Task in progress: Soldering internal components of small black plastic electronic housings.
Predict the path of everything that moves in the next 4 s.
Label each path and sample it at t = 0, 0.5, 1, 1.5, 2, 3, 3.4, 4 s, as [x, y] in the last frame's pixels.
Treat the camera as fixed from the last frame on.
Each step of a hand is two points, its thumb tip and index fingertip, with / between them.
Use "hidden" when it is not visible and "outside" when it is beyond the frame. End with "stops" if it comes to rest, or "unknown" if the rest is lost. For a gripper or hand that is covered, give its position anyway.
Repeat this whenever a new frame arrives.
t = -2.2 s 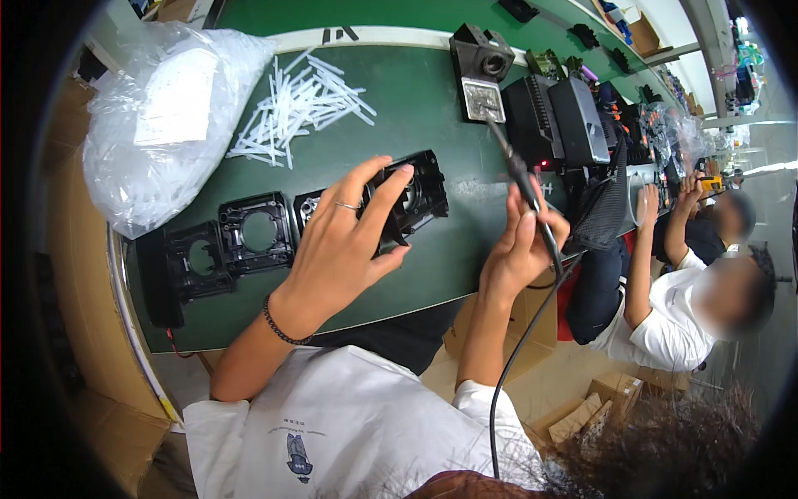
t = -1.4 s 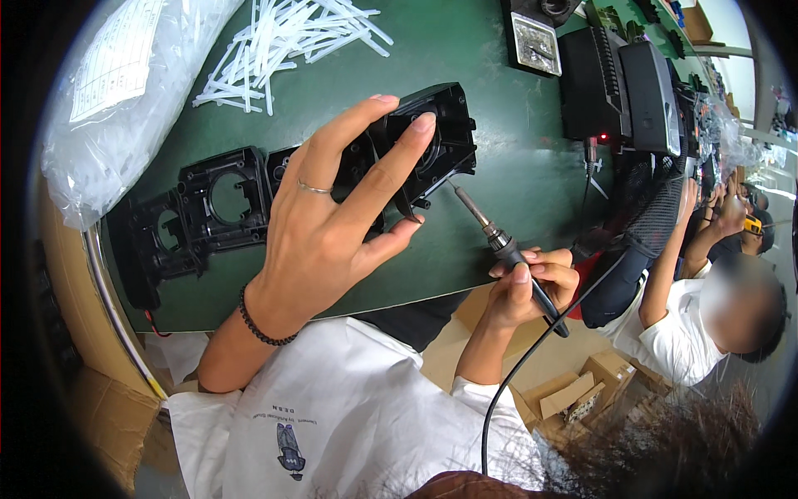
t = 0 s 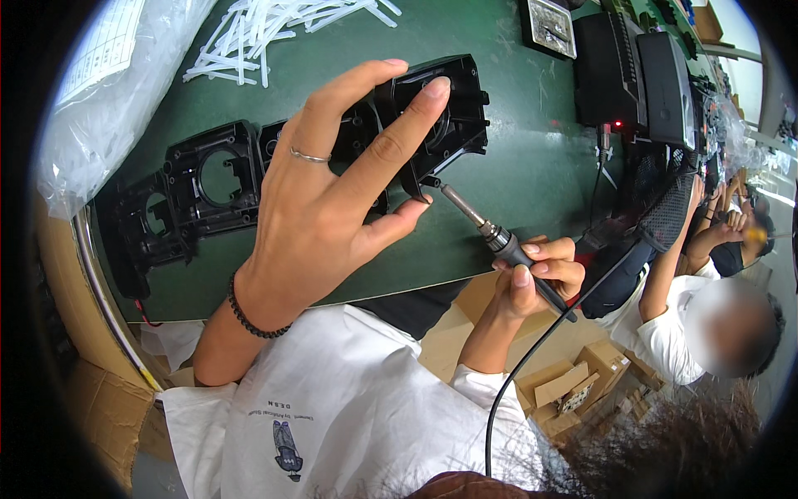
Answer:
soldering iron: [505, 246] [504, 247] [520, 238] [518, 234] [526, 236] [541, 203] [547, 186] [477, 128]
black plastic housing: [431, 125] [429, 124] [431, 126] [429, 123] [435, 126] outside stops
left hand: [389, 197]/[439, 97] [389, 197]/[440, 97] [388, 199]/[438, 99] [390, 197]/[442, 102] [391, 199]/[442, 102] outside [336, 22]/[338, 5] [298, 177]/[304, 154]
right hand: [516, 269]/[540, 266] [511, 269]/[539, 268] [528, 256]/[549, 264] [532, 256]/[550, 261] [540, 262]/[556, 267] [537, 214]/[548, 220] [533, 213]/[550, 212] [399, 207]/[407, 146]

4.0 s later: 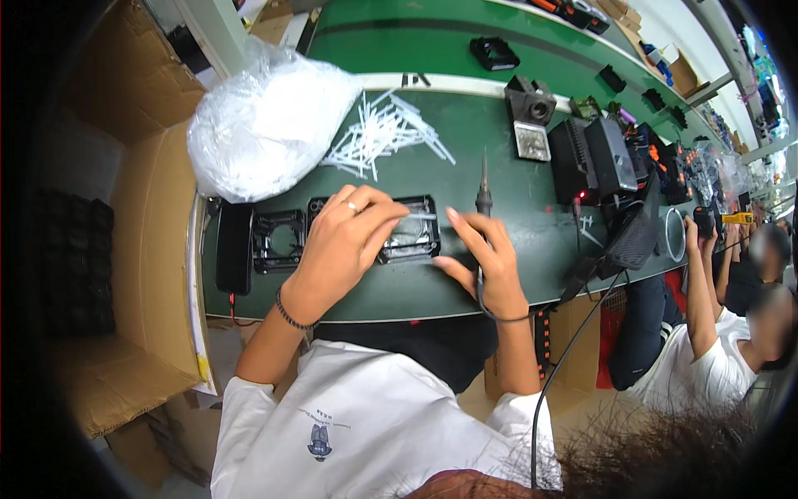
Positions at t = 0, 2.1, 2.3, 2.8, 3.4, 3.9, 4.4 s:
soldering iron: [484, 206] [497, 217] [506, 264] [479, 271] [480, 269] [480, 270] [477, 276]
black plastic housing: [407, 230] [419, 226] [404, 201] stops
translucent white plastic strip: [414, 216] [420, 253] [412, 224] stops
left hand: [395, 224]/[400, 212] [388, 264]/[413, 202] [389, 248]/[396, 181] [384, 252]/[396, 184] stops
right hand: [444, 256]/[448, 214] [465, 286]/[475, 238] [528, 298]/[531, 281] [485, 285]/[503, 283] [488, 283]/[505, 279] [489, 282]/[506, 279] [491, 293]/[512, 286]

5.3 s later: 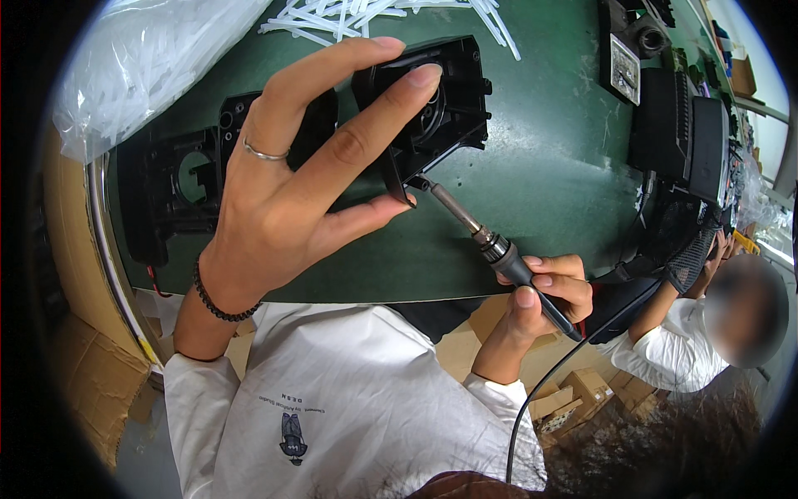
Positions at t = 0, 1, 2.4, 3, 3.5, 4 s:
soldering iron: [501, 256] [567, 225] [577, 227] [578, 222] [580, 230] [578, 229]
black plastic housing: [421, 115] outside outside outside hidden hidden
black plastic housing: [242, 122] [242, 122] [242, 122] [309, 146] [422, 156] [422, 156]
translucent white plastic strip: hidden hidden [357, 137] [299, 200] [393, 261] [393, 259]
right hand: [512, 291]/[539, 280] [581, 257]/[584, 254] [582, 256]/[587, 256] [584, 256]/[589, 256] [587, 263]/[590, 260] [585, 264]/[591, 262]

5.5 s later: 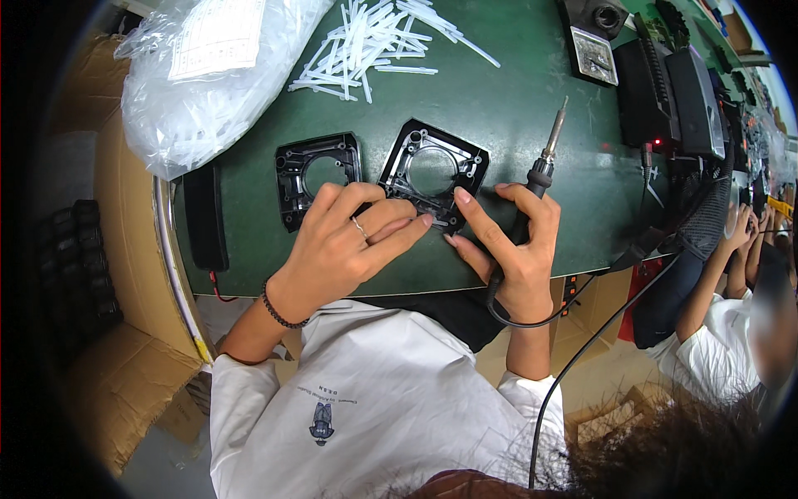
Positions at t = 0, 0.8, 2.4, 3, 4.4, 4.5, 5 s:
soldering iron: [539, 178] [536, 181] [540, 179] [565, 216] [518, 239] stops
black plastic housing: [433, 175] [437, 176] [443, 171] [456, 175] [430, 137] stops
translucent white plastic strip: [426, 221] [431, 223] [427, 209] [435, 205] [434, 169] stops
left hand: [396, 234]/[425, 219] [397, 236]/[429, 223] [373, 235]/[403, 211] [401, 206]/[445, 133] [407, 208]/[416, 107] stops
right hand: [457, 241]/[459, 198] [464, 242]/[460, 204] [466, 237]/[466, 198] [546, 325]/[560, 250] [515, 266]/[543, 267] [512, 266]/[542, 268] [511, 264]/[535, 266]

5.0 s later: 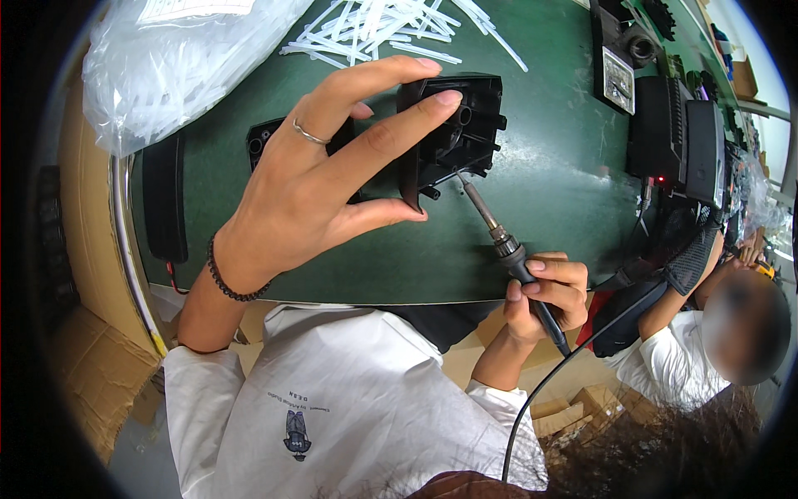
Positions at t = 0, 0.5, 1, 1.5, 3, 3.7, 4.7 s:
soldering iron: [511, 253] [508, 254] [508, 262] [497, 263] [579, 226] [571, 240] [531, 183]
black plastic housing: [450, 138] [449, 138] [448, 134] hidden outside outside hidden
black plastic housing: [274, 150] [274, 150] [274, 150] [274, 150] [274, 150] [343, 170] [420, 191]
translucent white plastic strip: hidden hidden hidden hidden [500, 52] [349, 202] [423, 240]
right hand: [506, 281]/[529, 286] [505, 281]/[527, 287] [506, 294]/[525, 293] [495, 290]/[516, 293] [566, 254]/[577, 260] [530, 273]/[537, 274] [439, 249]/[442, 210]

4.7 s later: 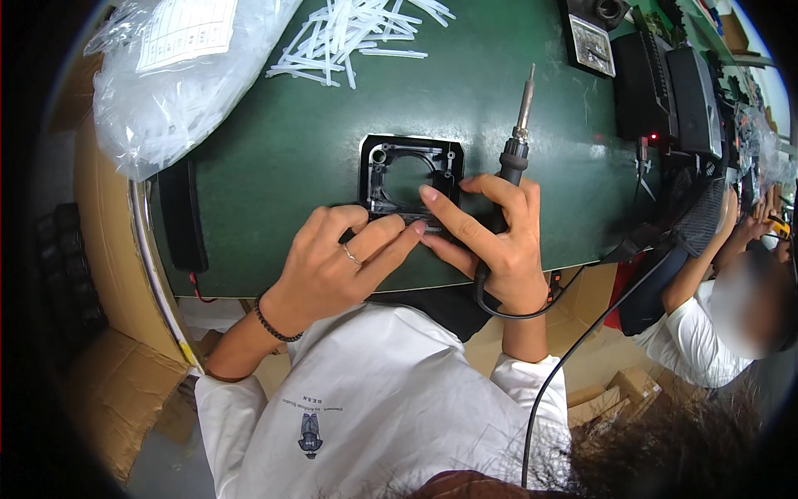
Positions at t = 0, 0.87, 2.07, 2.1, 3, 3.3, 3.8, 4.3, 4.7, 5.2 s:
soldering iron: [514, 158] [512, 161] [510, 160] [511, 160] [521, 244] [500, 236] [499, 239] [498, 238] [506, 242] [484, 253]
black plastic housing: [410, 182] [415, 184] [414, 182] [414, 181] [387, 145] stops
translucent white plastic strip: [418, 227] [416, 230] [408, 225] [408, 224] [398, 181] stops
left hand: [383, 246]/[414, 226] [377, 253]/[412, 231] [359, 257]/[395, 234] [359, 258]/[397, 235] [369, 217]/[353, 127] [372, 215]/[356, 130] stops
right hand: [435, 234]/[428, 195] [436, 237]/[426, 197] [436, 234]/[427, 194] [436, 234]/[428, 194] [528, 272]/[557, 264] [497, 264]/[532, 260] [502, 267]/[529, 263] [497, 268]/[532, 260] [505, 277]/[538, 265] [490, 286]/[514, 276]

